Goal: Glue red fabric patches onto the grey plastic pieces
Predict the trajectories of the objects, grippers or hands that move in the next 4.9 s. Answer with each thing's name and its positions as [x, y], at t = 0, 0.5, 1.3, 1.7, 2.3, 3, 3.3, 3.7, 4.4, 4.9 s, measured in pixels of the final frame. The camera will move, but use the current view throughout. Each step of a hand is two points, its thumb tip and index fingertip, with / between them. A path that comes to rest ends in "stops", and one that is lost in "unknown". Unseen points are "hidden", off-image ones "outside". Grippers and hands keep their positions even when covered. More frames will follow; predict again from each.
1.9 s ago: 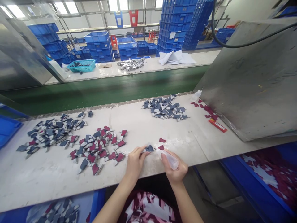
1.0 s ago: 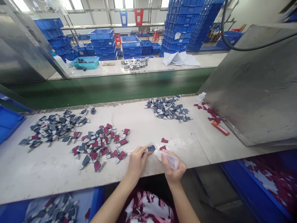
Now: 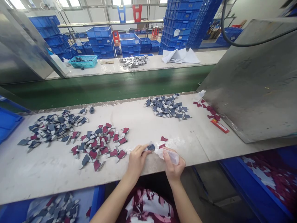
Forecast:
translucent glue bottle: [170, 156] [171, 156] [185, 138] stops
grey plastic piece: [151, 147] [150, 148] [150, 145] [149, 146] [155, 149] [154, 154] [156, 158] [158, 161] [158, 163] [156, 160]
red fabric patch: [162, 146] [162, 146] [162, 146] [160, 148] [162, 156] [156, 158] [158, 164] [160, 168] hidden hidden
left hand: [154, 148]/[156, 145] [154, 149]/[156, 145] [155, 148]/[155, 144] [155, 148]/[154, 143] [159, 153]/[159, 145] [163, 158]/[160, 151] [165, 164]/[163, 155] [170, 169]/[166, 158] [168, 169]/[165, 160] [162, 165]/[161, 156]
right hand: [170, 150]/[168, 149] [170, 150]/[168, 149] [188, 140]/[205, 138] [168, 167]/[168, 149] [171, 158]/[168, 155] [166, 159]/[164, 157] [167, 160]/[163, 150] [171, 164]/[165, 159] [169, 164]/[164, 158] [165, 161]/[162, 153]

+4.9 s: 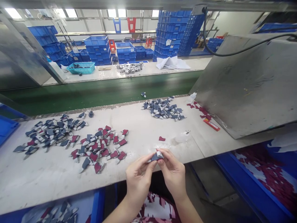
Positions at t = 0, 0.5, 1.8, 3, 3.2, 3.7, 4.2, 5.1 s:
translucent glue bottle: [181, 138] [181, 138] [181, 138] [181, 138] [181, 138] [190, 152] [180, 151] [169, 155]
grey plastic piece: [156, 157] [150, 153] [144, 152] hidden hidden hidden hidden hidden
red fabric patch: hidden [152, 152] [146, 155] hidden hidden hidden hidden hidden
grey plastic piece: [143, 95] [143, 95] [143, 95] hidden hidden [131, 107] [152, 147] [150, 145]
left hand: [162, 161]/[161, 153] [156, 156]/[156, 149] [149, 153]/[149, 147] [118, 100]/[114, 98] [118, 101]/[115, 99] [133, 112]/[132, 110] [156, 152]/[156, 147] [153, 149]/[155, 147]
right hand: [165, 157]/[161, 151] [157, 155]/[159, 143] [154, 155]/[151, 146] [174, 142]/[177, 136] [175, 142]/[178, 136] [186, 147]/[196, 148] [185, 146]/[185, 147] [168, 151]/[166, 146]

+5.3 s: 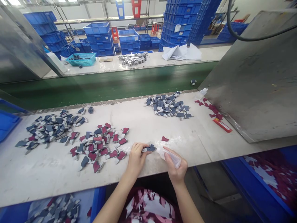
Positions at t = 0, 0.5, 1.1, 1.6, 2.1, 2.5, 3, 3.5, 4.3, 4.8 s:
translucent glue bottle: [171, 158] [172, 158] [175, 162] [169, 160] [167, 160] [169, 160] [173, 161] [173, 162] [175, 162] [183, 161]
right hand: [171, 153]/[169, 148] [172, 153]/[170, 148] [176, 156]/[173, 152] [169, 154]/[166, 149] [166, 154]/[164, 149] [169, 155]/[166, 151] [175, 156]/[171, 152] [173, 155]/[169, 152] [176, 155]/[172, 153] [185, 154]/[181, 149]

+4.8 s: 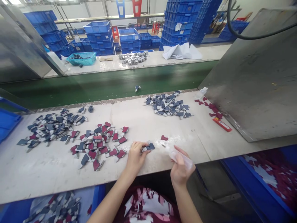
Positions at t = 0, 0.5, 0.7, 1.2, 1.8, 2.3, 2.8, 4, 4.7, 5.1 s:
translucent glue bottle: [181, 159] [193, 134] stops
grey plastic piece: [149, 147] [148, 148] [148, 148] [148, 148] [149, 148] [153, 150] [154, 154] [155, 161] [152, 163] [153, 167]
red fabric patch: [164, 138] [164, 138] [164, 138] [163, 138] [160, 144] [154, 154] [154, 158] hidden [154, 161] [155, 165]
grey plastic piece: [137, 88] [137, 88] [131, 84] [142, 101] [142, 112] stops
left hand: [154, 149]/[155, 146] [138, 102]/[138, 98] [136, 91]/[134, 87] [144, 102]/[144, 97] [152, 150]/[153, 147] [157, 155]/[156, 150] [161, 159]/[158, 153] [162, 166]/[161, 163] [158, 163]/[161, 158] [162, 169]/[164, 165]
right hand: [183, 152]/[180, 147] [192, 133]/[201, 129] [194, 138]/[219, 135] [166, 137]/[165, 139] [166, 140]/[165, 140] [165, 152]/[165, 152] [165, 157]/[165, 159] [165, 161]/[162, 156] [163, 163]/[165, 158] [168, 164]/[162, 167]

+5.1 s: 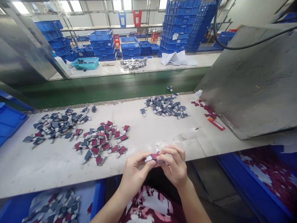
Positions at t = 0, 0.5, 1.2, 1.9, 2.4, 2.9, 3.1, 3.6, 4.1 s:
translucent glue bottle: [189, 133] [189, 133] [189, 133] [189, 133] [193, 141] [190, 148] [177, 151] [168, 150] [168, 150]
grey plastic piece: [169, 89] [169, 89] [169, 89] [152, 87] [157, 96] [154, 147] [149, 144] stops
left hand: [162, 159]/[164, 157] [162, 156]/[160, 150] [121, 136]/[125, 138] [158, 90]/[154, 87] [154, 98]/[155, 99] [161, 150]/[160, 146] [154, 148]/[155, 144] [153, 146]/[154, 143] [152, 146]/[154, 143]
right hand: [168, 156]/[161, 158] [161, 160]/[162, 146] [159, 148]/[156, 139] [187, 137]/[195, 128] [190, 137]/[196, 134] [187, 142]/[188, 140] [177, 147]/[177, 146] [168, 147]/[168, 145] [167, 146]/[167, 144]

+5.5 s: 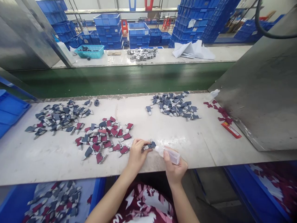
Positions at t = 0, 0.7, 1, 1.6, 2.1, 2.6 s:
translucent glue bottle: [170, 155] [172, 156] [176, 157] [178, 146] [172, 140] [172, 140]
grey piece with red patch: [129, 126] [129, 126] [129, 126] [129, 126] [130, 127] [151, 153]
left hand: [156, 147]/[157, 144] [156, 147]/[157, 143] [156, 147]/[157, 144] [148, 137]/[145, 128] [138, 128]/[137, 125] [156, 154]/[157, 146]
right hand: [171, 150]/[170, 147] [174, 151]/[172, 151] [178, 150]/[176, 151] [182, 144]/[192, 143] [175, 135]/[201, 129] [163, 154]/[157, 143]

